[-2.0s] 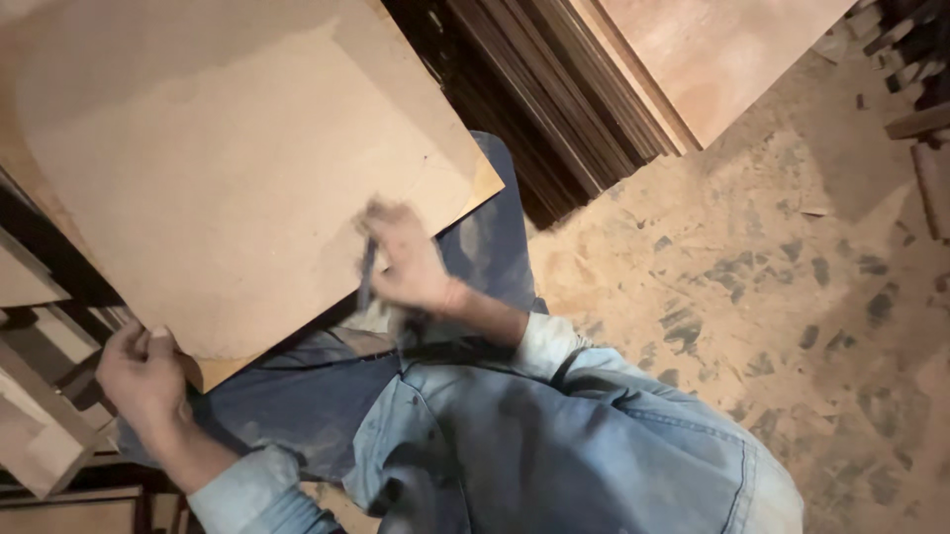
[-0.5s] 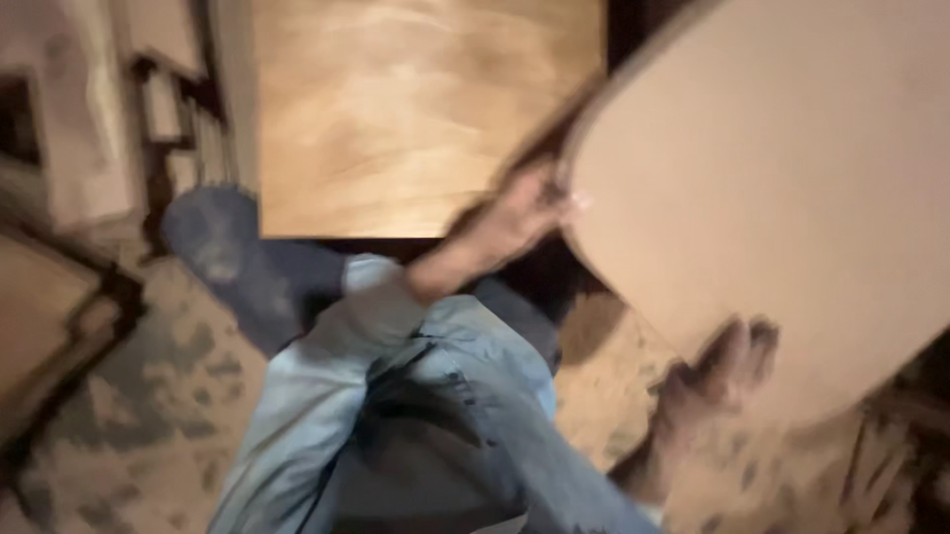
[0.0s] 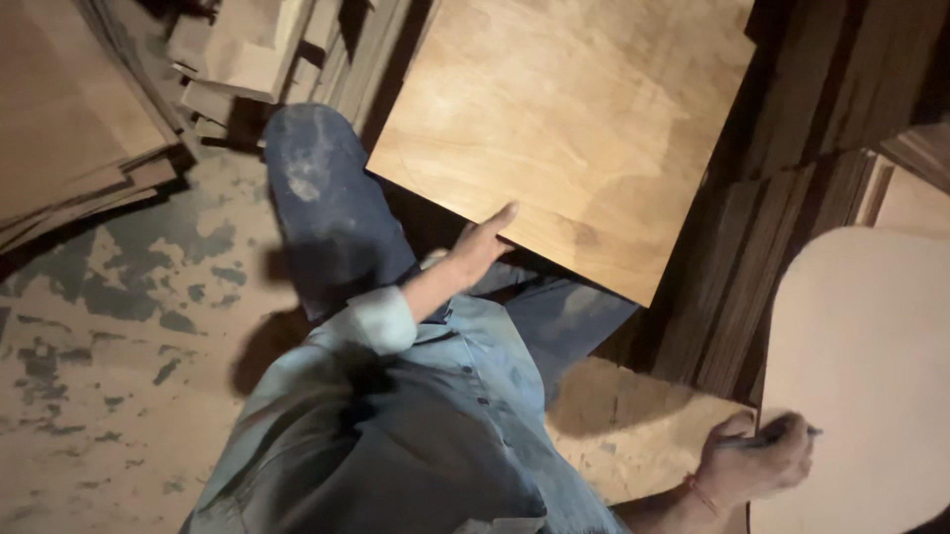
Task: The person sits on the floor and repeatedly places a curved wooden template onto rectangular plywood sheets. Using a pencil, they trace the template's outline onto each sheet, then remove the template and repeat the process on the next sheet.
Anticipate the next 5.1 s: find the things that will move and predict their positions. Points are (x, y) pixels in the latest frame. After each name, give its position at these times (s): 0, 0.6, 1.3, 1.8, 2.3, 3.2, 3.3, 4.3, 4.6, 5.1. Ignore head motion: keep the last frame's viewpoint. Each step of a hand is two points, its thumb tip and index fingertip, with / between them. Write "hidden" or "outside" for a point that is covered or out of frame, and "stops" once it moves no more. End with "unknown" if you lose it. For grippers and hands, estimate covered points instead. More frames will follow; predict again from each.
rounded wooden template: (868, 386) (812, 272) (812, 272) (850, 387) (766, 312) (572, 106) (574, 103) (573, 92) (559, 79) (524, 56)
dark pencil: (769, 438) (697, 356) (665, 296) (760, 380) (650, 367) (503, 241) (510, 251) (613, 273) (609, 257) (616, 231)
rectangular plywood sheet: (564, 126) (390, 40) outside (99, 121) stops
rectangular plywood sheet: hidden (535, 29) (535, 29) (535, 29) (571, 82) (563, 89) (563, 89) (573, 85) (564, 73) (531, 46)
left hand: (515, 213)/(523, 211) (319, 202)/(315, 180) outside (365, 89)/(343, 49) (423, 83)/(407, 70) (418, 219)/(388, 146) (442, 225)/(413, 149) (433, 187)/(408, 106) (435, 202)/(423, 102) (432, 183)/(417, 97)
right hand: (757, 416)/(785, 416) (684, 316)/(720, 310) (658, 259)/(703, 248) (760, 369)/(762, 377) (637, 368)/(660, 339) (497, 238)/(490, 206) (489, 251)/(497, 218) (571, 270)/(640, 236) (561, 264)/(629, 223) (569, 242)/(631, 194)

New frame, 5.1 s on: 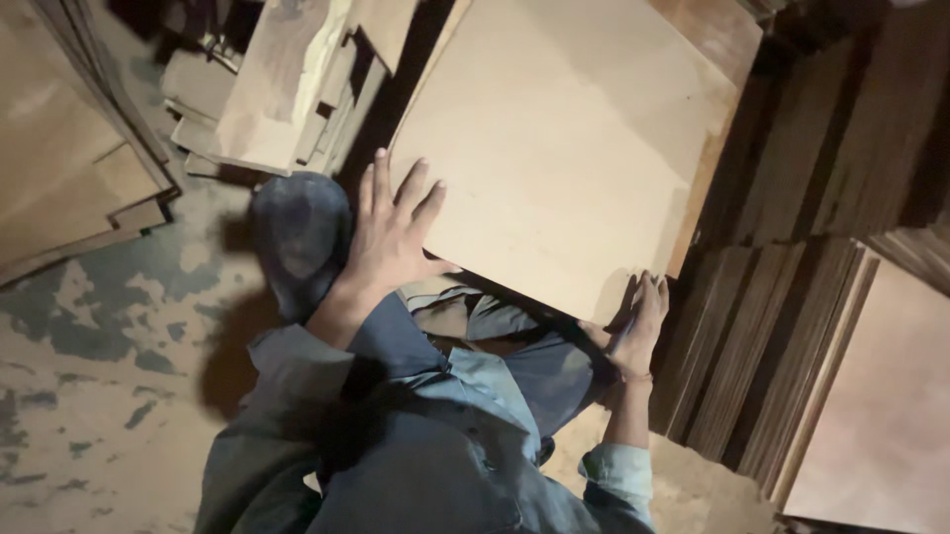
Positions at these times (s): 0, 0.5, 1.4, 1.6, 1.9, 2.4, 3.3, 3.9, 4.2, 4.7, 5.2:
rounded wooden template: (552, 148) (531, 127) (545, 153) (549, 152) (542, 132) (530, 124) (533, 132) (538, 151) (534, 207) (575, 190) (632, 170)
dark pencil: (629, 314) (618, 312) (622, 320) (623, 325) (622, 312) (615, 310) (620, 317) (622, 317) (623, 329) (624, 339) (646, 326)
rectangular plywood sheet: (561, 141) (541, 118) (554, 150) (557, 147) (555, 128) (545, 120) (550, 124) (552, 142) (528, 202) (537, 180) (572, 147)
left hand: (450, 270)/(440, 185) (443, 260)/(431, 180) (433, 262)/(415, 154) (439, 264)/(419, 163) (442, 255)/(418, 160) (435, 251)/(423, 168) (441, 258)/(423, 183) (445, 264)/(425, 190) (446, 280)/(420, 209) (444, 276)/(437, 208) (439, 264)/(426, 200)
right hand: (581, 321)/(646, 278) (571, 315)/(632, 270) (574, 324)/(640, 283) (577, 322)/(643, 282) (576, 316)/(640, 274) (572, 312)/(632, 270) (579, 315)/(637, 275) (584, 321)/(642, 279) (580, 334)/(647, 298) (582, 331)/(653, 303) (598, 332)/(662, 304)

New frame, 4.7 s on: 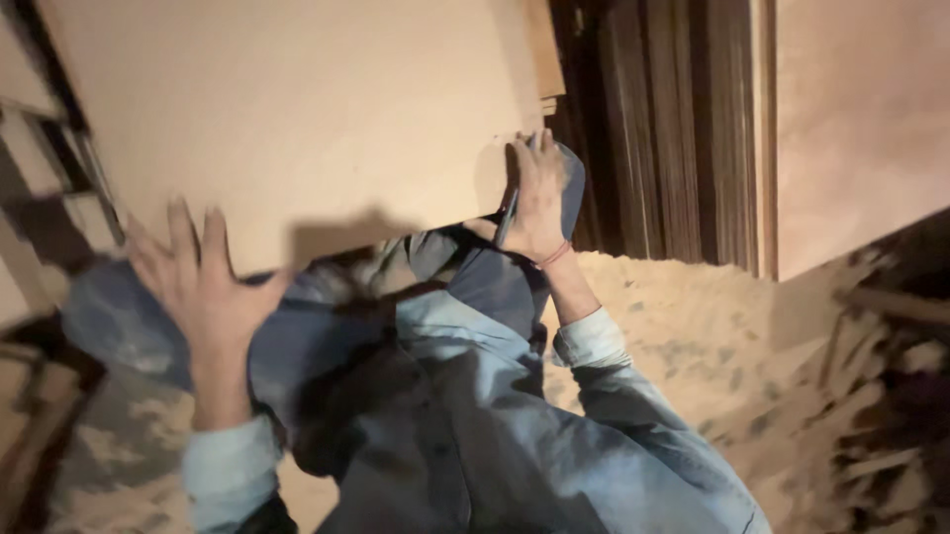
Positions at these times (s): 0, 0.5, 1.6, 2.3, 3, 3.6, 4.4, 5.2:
rounded wooden template: (304, 96) (320, 28) (315, 139) (330, 154) (339, 122) (241, 60) (265, 28) (263, 29)
dark pencil: (514, 200) (522, 176) (513, 204) (513, 206) (473, 234) (282, 239) (247, 269) outside
rectangular plywood sheet: (304, 96) (298, 30) (310, 141) (331, 151) (282, 45) stops
left hand: (292, 263)/(216, 211) (273, 259)/(193, 213) (284, 265)/(223, 225) (289, 261)/(233, 224) (389, 249)/(351, 207) (351, 162)/(294, 122) (392, 159)/(337, 111) (371, 159)/(325, 120)
right hand: (467, 221)/(521, 141) (471, 218)/(522, 141) (468, 222)/(510, 160) (468, 221)/(511, 164) (444, 219)/(454, 187) (238, 241)/(222, 222) (212, 271)/(196, 254) (52, 16)/(48, 0)

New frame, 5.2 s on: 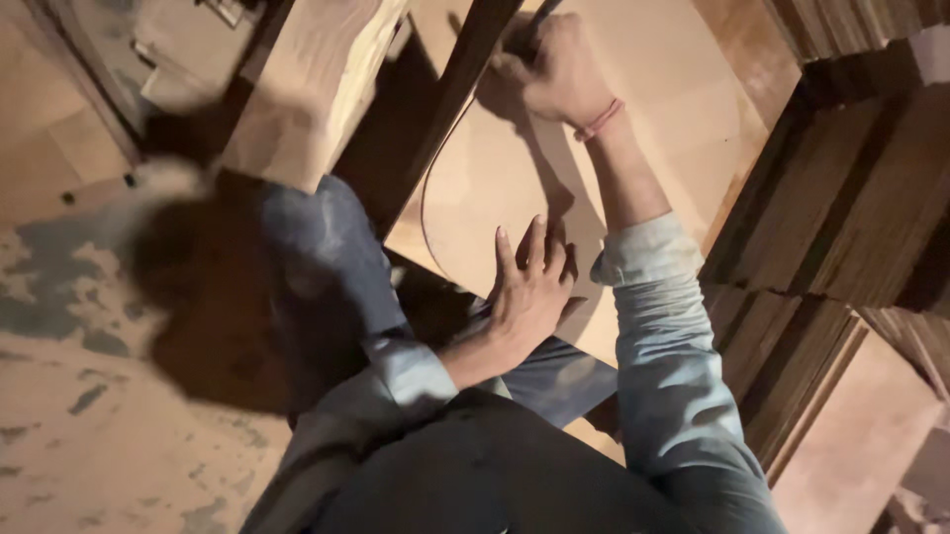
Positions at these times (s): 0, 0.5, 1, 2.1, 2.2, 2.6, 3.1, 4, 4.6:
rounded wooden template: (586, 171) (561, 166) (559, 156) (561, 173) (567, 179) (564, 197) (562, 200) (559, 210) (580, 197)
dark pencil: (531, 30) hidden hidden (693, 304) (676, 329) (622, 394) (543, 391) (553, 405) (559, 379)
left hand: (575, 295)/(567, 246) (572, 291)/(564, 240) (564, 295)/(559, 241) (530, 306)/(537, 250) (527, 308)/(530, 250) (533, 310)/(531, 253) (533, 314)/(532, 256) (526, 315)/(527, 258) (386, 165)/(362, 120)
right hand: (498, 63)/(507, 54) outside unknown

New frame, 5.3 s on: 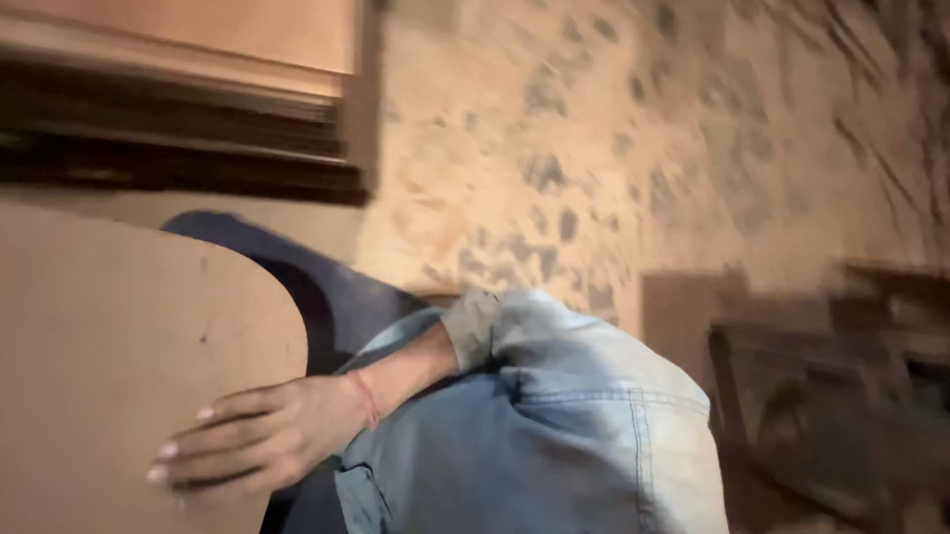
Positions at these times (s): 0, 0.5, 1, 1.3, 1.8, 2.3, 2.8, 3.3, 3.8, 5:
rounded wooden template: (126, 371) (158, 124) outside outside outside outside outside outside outside (117, 346)
dark pencil: (215, 478) (407, 251) (253, 228) (110, 251) (127, 350) outside (122, 488) (214, 461) (140, 314) (393, 208)
rectangular plywood sheet: (14, 449) (14, 449) outside outside outside outside outside outside outside outside
right hand: (240, 463)/(183, 480) (401, 233)/(365, 179) (181, 209)/(148, 163) (76, 277)/(61, 235) (62, 397)/(77, 405) outside outside (148, 512)/(137, 507) (57, 318)/(12, 289) (351, 191)/(333, 164)

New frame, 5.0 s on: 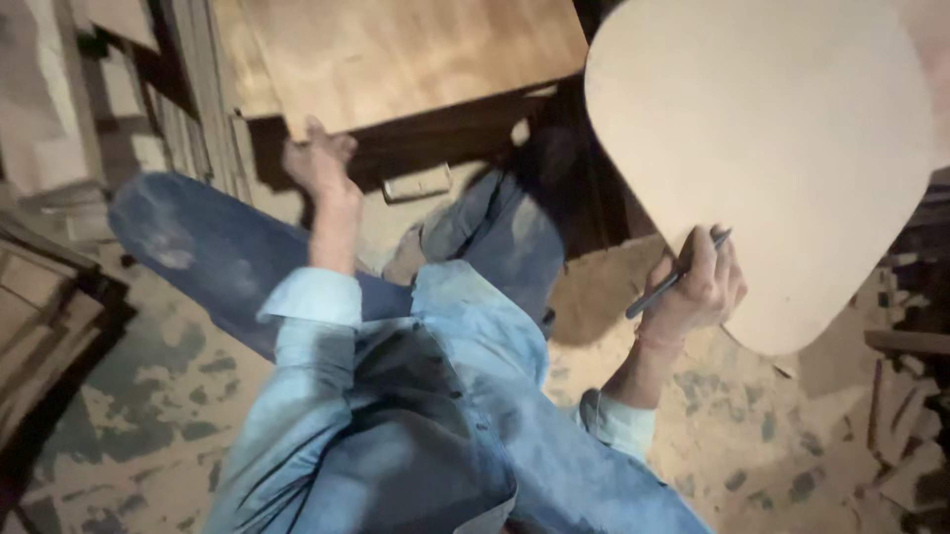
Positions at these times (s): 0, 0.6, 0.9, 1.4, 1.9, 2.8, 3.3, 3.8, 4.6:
rounded wooden template: (764, 148) (751, 216) (722, 250) (784, 278) (803, 217) (385, 109) outside (427, 8) outside
dark pencil: (675, 276) (704, 268) (714, 265) (715, 264) (735, 277) (461, 263) (482, 152) (560, 127) (550, 148)
rectangular plywood sheet: (416, 52) (495, 171) (495, 171) (495, 171) (495, 171) (495, 171) outside outside outside
left hand: (303, 106)/(308, 114) (344, 271)/(327, 239) (305, 339)/(260, 297) (293, 339)/(219, 339) (537, 321)/(551, 287) (282, 244)/(258, 201) (262, 93)/(204, 71) (266, 116)/(230, 98) (360, 214)/(290, 145)
right hand: (680, 245)/(697, 229) (714, 242)/(719, 226) (706, 248)/(720, 233) (702, 245)/(732, 222) (735, 255)/(756, 231) (454, 248)/(437, 229) (459, 142)/(468, 110) (540, 111)/(569, 80) (514, 178)/(552, 105)

